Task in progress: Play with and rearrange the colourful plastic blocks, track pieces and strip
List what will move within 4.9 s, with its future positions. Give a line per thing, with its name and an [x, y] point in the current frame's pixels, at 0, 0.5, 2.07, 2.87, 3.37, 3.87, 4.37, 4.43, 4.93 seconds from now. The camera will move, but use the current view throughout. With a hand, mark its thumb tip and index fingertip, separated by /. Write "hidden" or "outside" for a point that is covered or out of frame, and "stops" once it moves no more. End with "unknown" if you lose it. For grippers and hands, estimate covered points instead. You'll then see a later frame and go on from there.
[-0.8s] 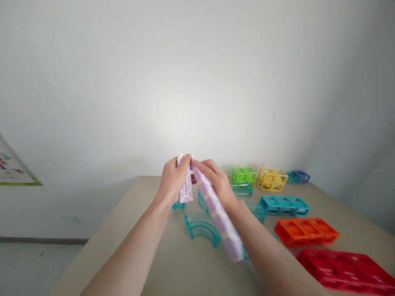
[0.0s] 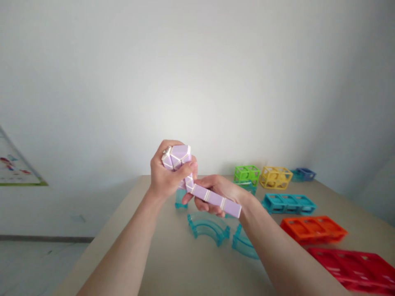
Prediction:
purple and white snake puzzle strip: [190, 179] [180, 166] [197, 175] [200, 175] [189, 251] [220, 273] [215, 270] [215, 271] [215, 277]
left hand: [201, 159]/[181, 149] [174, 140]/[163, 138] [196, 160]/[196, 161] [190, 149]/[189, 164] [176, 217]/[189, 241] outside/[218, 270] [165, 225]/[167, 223] [164, 221]/[167, 218] [180, 194]/[171, 185]
right hand: [193, 180]/[188, 200] [199, 160]/[201, 175] [216, 148]/[201, 170] [197, 174]/[196, 184] outside/[187, 246] outside/[232, 268] outside/[228, 273] outside/[228, 274] [240, 285]/[226, 283]

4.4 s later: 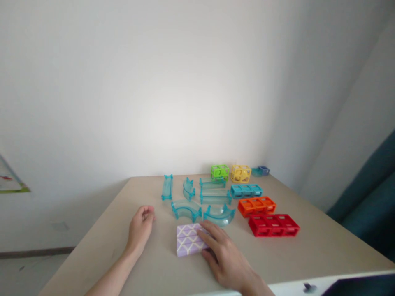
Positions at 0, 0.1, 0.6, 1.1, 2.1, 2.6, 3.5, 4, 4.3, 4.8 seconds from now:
straight clear teal track piece: [167, 187] [167, 187] [167, 187] [165, 181] [166, 178] [159, 173] stops
curved clear teal track piece: [189, 189] [189, 189] [189, 189] [189, 189] [188, 188] [159, 170] [152, 178] [175, 174] [170, 174] [170, 174]
curved clear teal track piece: [186, 210] [186, 210] [186, 210] [186, 210] [186, 210] [186, 210] [186, 210] [186, 210] [186, 210] [166, 173]
left hand: [153, 210]/[155, 210] [153, 209]/[155, 207] [166, 188]/[159, 182] [170, 185]/[167, 179] [165, 188]/[167, 181] [164, 179]/[161, 171] [156, 181]/[152, 177] [160, 180]/[158, 176] [165, 184]/[165, 177] [161, 178]/[162, 174]
right hand: [208, 252]/[197, 233] [208, 252]/[197, 233] [202, 234]/[193, 235] [172, 186]/[171, 183] [182, 179]/[186, 176] [169, 174]/[167, 173] [163, 195]/[159, 183] [180, 175]/[183, 175] [176, 189]/[182, 188] [169, 177]/[171, 181]

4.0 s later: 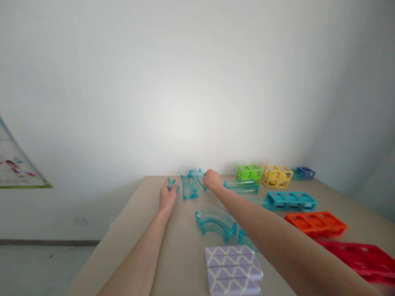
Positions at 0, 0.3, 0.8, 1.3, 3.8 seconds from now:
curved clear teal track piece: [216, 223] [216, 223] [186, 175] [179, 176] [179, 183]
straight clear teal track piece: [241, 187] [241, 187] [241, 187] [241, 187] [243, 198]
left hand: [178, 182]/[175, 177] [184, 188]/[183, 178] [180, 180]/[180, 176] [174, 179]/[174, 175] [170, 185]/[168, 179]
right hand: [200, 177]/[203, 176] [198, 195]/[205, 194] [189, 180]/[192, 185] [192, 168]/[194, 175] [241, 197]/[236, 194]

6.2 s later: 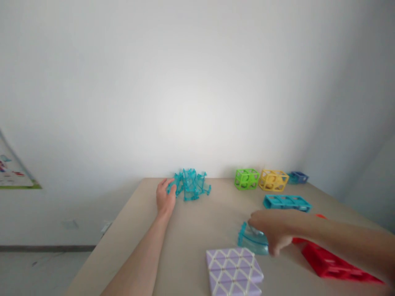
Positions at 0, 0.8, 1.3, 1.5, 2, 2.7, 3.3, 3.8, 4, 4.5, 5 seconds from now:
purple and white snake puzzle strip: [233, 272] [233, 272] [233, 272] [233, 272] [216, 213] [213, 220] [217, 236] [218, 231] [216, 231] [220, 236] [227, 260]
curved clear teal track piece: [254, 238] [199, 161] [214, 184] [219, 185] stops
right hand: [276, 249]/[266, 241] [193, 167]/[196, 175] [211, 187]/[214, 181] [220, 242]/[209, 210] [213, 229]/[217, 206] [221, 214]/[220, 226] [224, 209]/[229, 229] [228, 223]/[237, 231] [223, 216]/[225, 224] [229, 210]/[233, 224] [242, 222]/[227, 232]

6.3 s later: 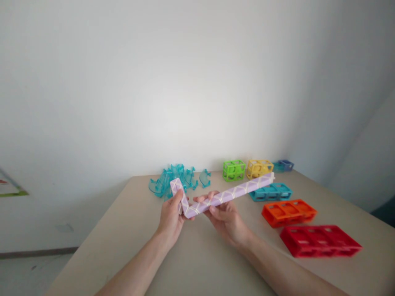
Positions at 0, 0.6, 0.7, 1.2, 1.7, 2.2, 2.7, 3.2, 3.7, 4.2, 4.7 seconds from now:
purple and white snake puzzle strip: [210, 202] [222, 212] [223, 211] [212, 194] [227, 197] [232, 189] [230, 182] [233, 184] [243, 202] [228, 220] [200, 146]
left hand: [184, 190]/[187, 197] [183, 192]/[183, 201] [183, 192]/[183, 201] [181, 190]/[186, 187] [179, 191]/[188, 193] [184, 194]/[192, 206] [202, 209]/[201, 231] [201, 204]/[203, 204] [189, 196]/[192, 203] [181, 191]/[180, 213] [191, 200]/[185, 223]
right hand: [211, 204]/[209, 199] [197, 215]/[197, 209] [199, 215]/[197, 209] [215, 193]/[211, 191] [215, 196]/[211, 188] [222, 192]/[216, 185] [227, 188]/[220, 181] [209, 196]/[216, 190] [201, 212]/[210, 201] [199, 215]/[207, 207] [176, 144]/[179, 145]

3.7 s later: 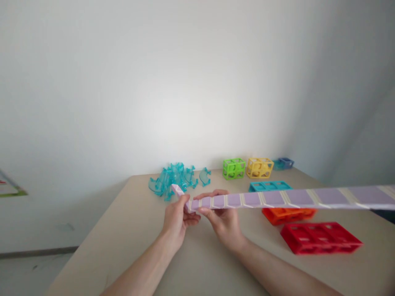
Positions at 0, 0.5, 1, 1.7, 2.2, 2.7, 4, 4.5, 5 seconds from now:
purple and white snake puzzle strip: [244, 200] [232, 218] [201, 145] [188, 161] [196, 162] stops
green plastic frame block: [234, 168] [234, 168] [234, 168] [234, 168] [234, 168] [234, 168] [234, 168] [224, 227] [218, 245]
yellow plastic frame block: [260, 168] [260, 168] [260, 168] [260, 168] [260, 168] [260, 168] [260, 168] [210, 192] [202, 200]
long turquoise plastic frame block: [270, 187] [270, 187] [270, 187] [270, 187] [270, 187] [264, 185] hidden [236, 195] [233, 203]
long orange plastic frame block: [289, 214] [289, 214] [289, 214] [289, 214] [289, 214] [274, 195] hidden [245, 208] [245, 217]
long red plastic frame block: [321, 238] [321, 238] [321, 238] [321, 238] [321, 238] [288, 210] hidden [260, 227] [264, 236]
left hand: [190, 194]/[192, 202] [181, 190]/[181, 211] [192, 199]/[186, 221] [188, 196]/[184, 215] [191, 197]/[187, 214] [189, 195]/[185, 212] [204, 204]/[208, 190] [191, 192]/[188, 184] [206, 206]/[195, 189]
right hand: [201, 210]/[211, 199] [199, 213]/[208, 205] [176, 142]/[179, 143] [183, 162]/[183, 164] [284, 216]/[271, 190] [262, 193]/[256, 177] unknown

